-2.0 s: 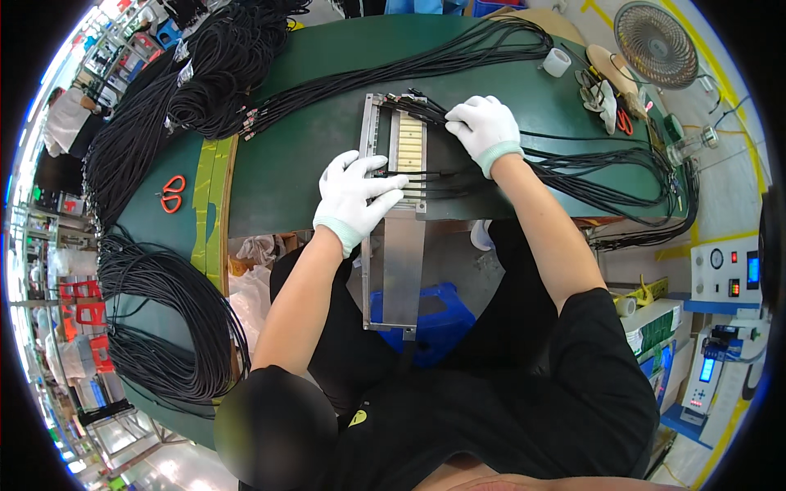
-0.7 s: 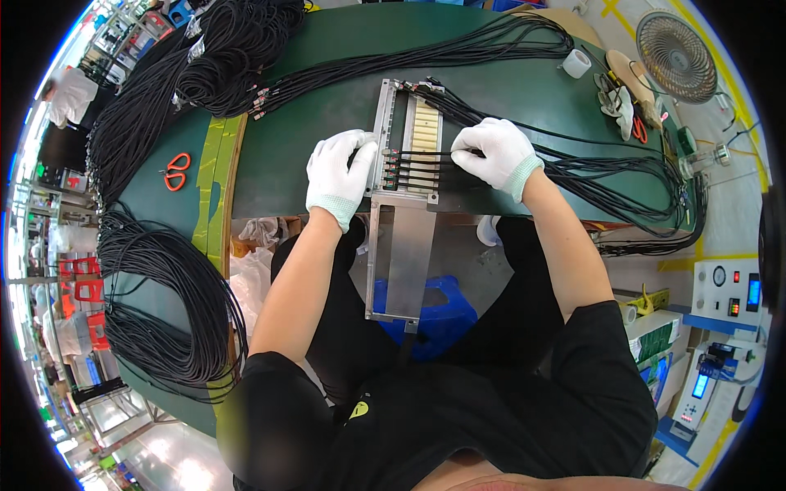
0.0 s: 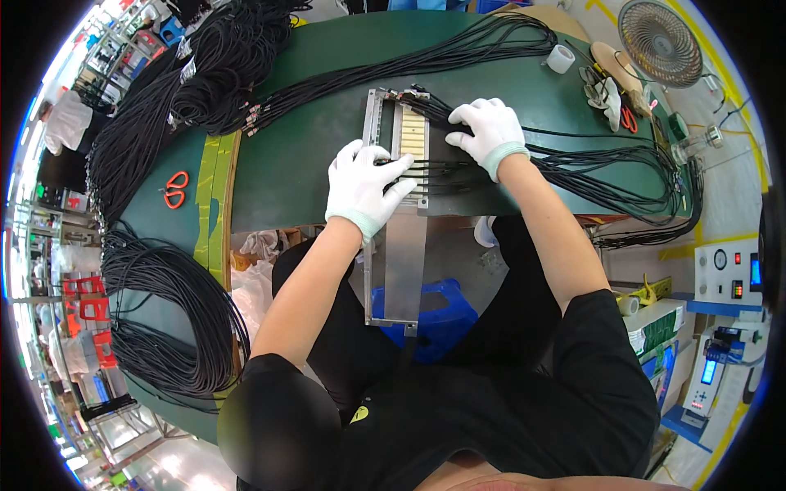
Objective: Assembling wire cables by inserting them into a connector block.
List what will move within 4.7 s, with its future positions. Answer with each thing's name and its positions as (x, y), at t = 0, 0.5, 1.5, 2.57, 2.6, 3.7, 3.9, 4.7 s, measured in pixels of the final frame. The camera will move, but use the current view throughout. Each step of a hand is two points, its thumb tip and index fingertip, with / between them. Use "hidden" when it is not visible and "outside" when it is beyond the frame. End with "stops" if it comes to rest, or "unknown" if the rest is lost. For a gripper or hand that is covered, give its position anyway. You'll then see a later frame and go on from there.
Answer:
black cable with metal connector: (445, 120) (440, 128) (407, 172) (425, 161) (426, 161) (425, 168) stops
black cable with metal connector: hidden hidden hidden hidden hidden (425, 150) (407, 170) (427, 152)
left hand: (408, 185)/(408, 164) (384, 178)/(385, 168) (385, 176)/(383, 174) (362, 168)/(361, 161) (363, 167)/(362, 161) (369, 162)/(362, 159) (383, 174)/(377, 173) (356, 160)/(356, 156)
right hand: (450, 132)/(456, 123) (451, 131)/(456, 129) (406, 183)/(407, 166) (441, 157)/(441, 156) (441, 157)/(441, 155) (438, 156)/(439, 145) (402, 185)/(403, 165) (443, 149)/(443, 148)

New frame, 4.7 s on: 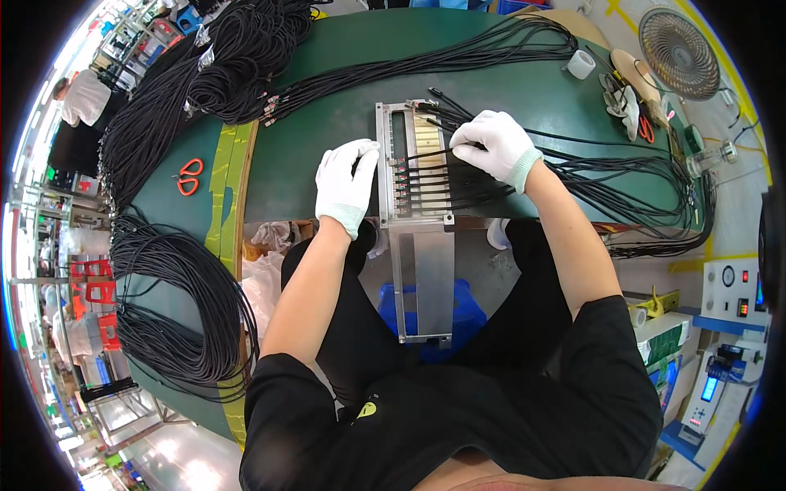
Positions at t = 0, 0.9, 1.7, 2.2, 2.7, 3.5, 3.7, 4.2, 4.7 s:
black cable with metal connector: hidden (448, 131) (432, 147) (436, 143) (435, 143) (444, 153) stops
black cable with metal connector: hidden hidden hidden hidden hidden (454, 116) (439, 116) (443, 140) (441, 133)
left hand: (372, 155)/(372, 151) (421, 174)/(418, 158) (378, 151)/(374, 149) (388, 153)/(393, 143) (405, 158)/(405, 138) (425, 170)/(429, 150) (412, 155)/(408, 140) (389, 137)/(382, 145) (378, 135)/(373, 131)
right hand: (461, 149)/(461, 148) (459, 135)/(462, 130) (448, 146)/(447, 141) (449, 140)/(450, 138) (444, 140)/(445, 138) (460, 127)/(467, 120) (444, 127)/(449, 121) (453, 149)/(456, 137) (456, 137)/(461, 134)

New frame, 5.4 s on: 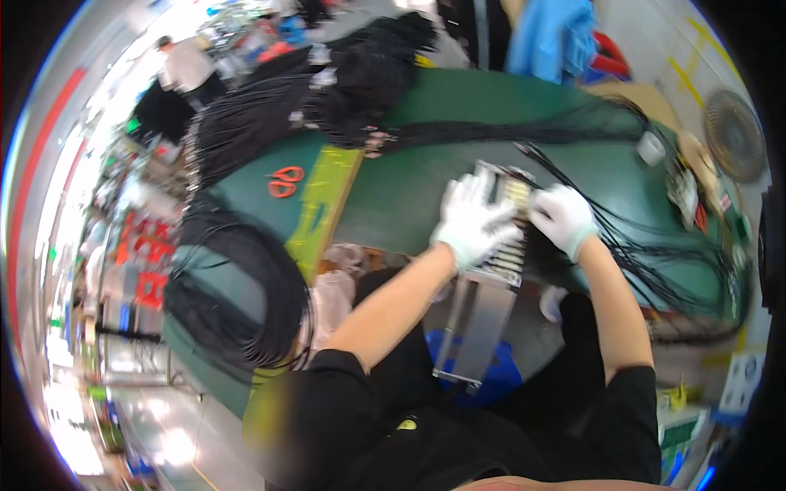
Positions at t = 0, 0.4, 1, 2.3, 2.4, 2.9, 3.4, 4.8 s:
black cable with metal connector: hidden (540, 182) (530, 193) (515, 201) (519, 197) (522, 202) hidden hidden
black cable with metal connector: hidden hidden hidden hidden hidden hidden (529, 186) (516, 203)
left hand: (508, 227)/(507, 206) (514, 224)/(516, 208) (484, 190)/(481, 186) (467, 185)/(462, 190) (469, 184)/(463, 187) (472, 187)/(473, 187) (512, 223)/(510, 199) (500, 201)/(494, 202)
right hand: (533, 214)/(539, 212) (549, 185)/(555, 183) (542, 197)/(545, 195) (524, 208)/(528, 202) (529, 203)/(533, 200) (531, 203)/(534, 201) (533, 196)/(542, 190) (520, 207)/(522, 200)

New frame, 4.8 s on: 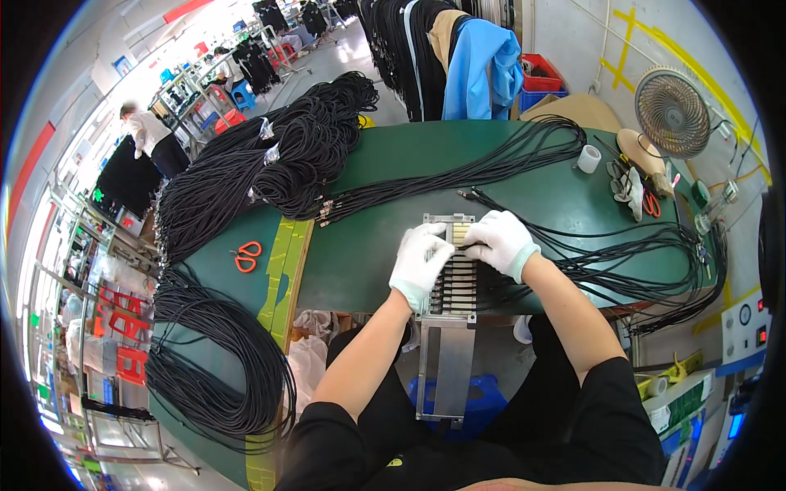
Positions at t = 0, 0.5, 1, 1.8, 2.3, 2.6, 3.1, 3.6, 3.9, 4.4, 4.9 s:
black cable with metal connector: (464, 247) (468, 228) (472, 228) (472, 239) stops
black cable with metal connector: hidden hidden hidden hidden hidden hidden (499, 202) (479, 221) (459, 234) (463, 235) (472, 226)
left hand: (449, 249)/(444, 251) (419, 234)/(418, 230) (420, 237)/(424, 233) (431, 241)/(435, 231) (438, 240)/(440, 223) (446, 245)/(447, 227) (461, 256)/(463, 239) (440, 228)/(433, 228) (457, 240)/(450, 238) (446, 233)/(439, 236) (421, 226)/(421, 223)
right hand: (469, 250)/(470, 243) (478, 231)/(480, 230) (484, 230)/(484, 227) (480, 236)/(480, 235) (477, 235)/(477, 233) (475, 237)/(475, 234) (505, 206)/(510, 204) (492, 222)/(493, 217) (463, 250)/(465, 236) (474, 239)/(479, 233) (482, 227)/(485, 225)

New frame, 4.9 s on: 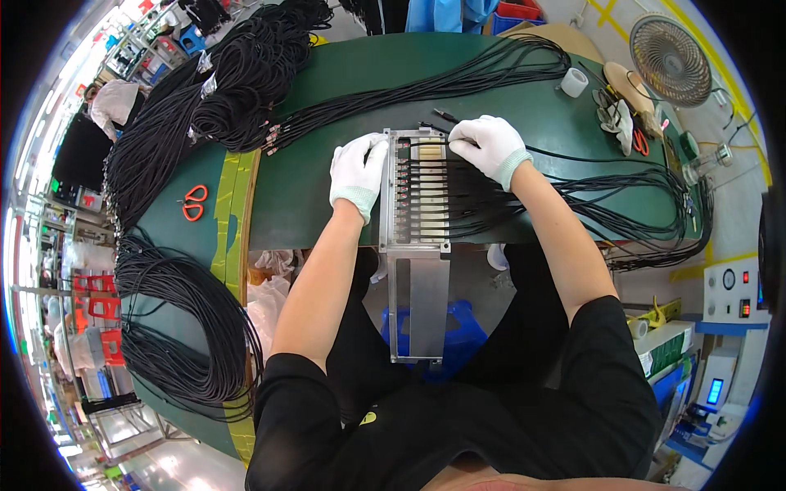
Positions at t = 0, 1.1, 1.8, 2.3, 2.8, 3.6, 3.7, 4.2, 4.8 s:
black cable with metal connector: hidden (452, 121) (452, 121) (452, 121) (452, 121) (449, 123) (439, 141) (434, 141) (444, 139)
left hand: (382, 145)/(382, 142) (413, 146)/(403, 141) (392, 141)/(385, 142) (382, 143)/(382, 142) (382, 145)/(385, 144) (421, 157)/(415, 139) (413, 146)/(402, 137) (397, 142)/(397, 144) (377, 139)/(380, 134)
right hand: (454, 144)/(457, 143) (462, 140)/(464, 137) (472, 145)/(475, 135) (457, 141)/(461, 140) (458, 142)/(461, 138) (467, 126)/(470, 125) (454, 142)/(457, 136) (445, 146)/(453, 140) (456, 142)/(458, 138)

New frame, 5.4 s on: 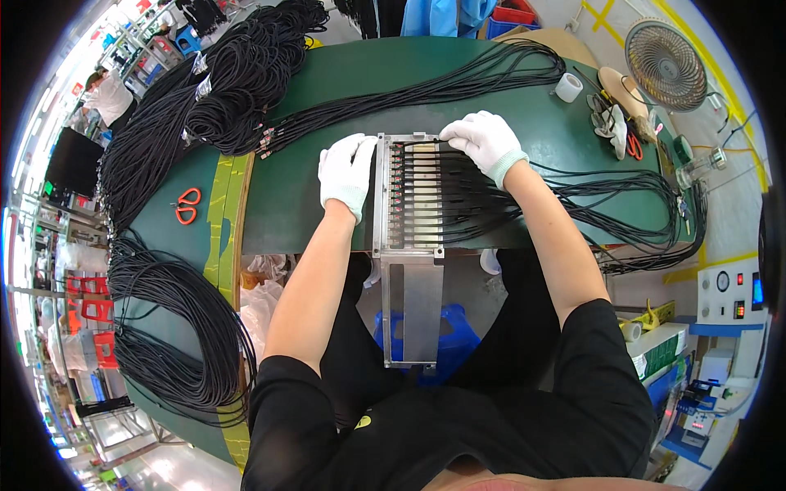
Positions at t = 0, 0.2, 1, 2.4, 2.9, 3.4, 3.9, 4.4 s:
left hand: (370, 144)/(369, 142) (372, 145)/(370, 144) (375, 148)/(376, 148) (380, 149)/(381, 148) (380, 145)/(389, 135) (380, 142)/(382, 136) (393, 152)/(387, 135) (379, 153)/(378, 143)

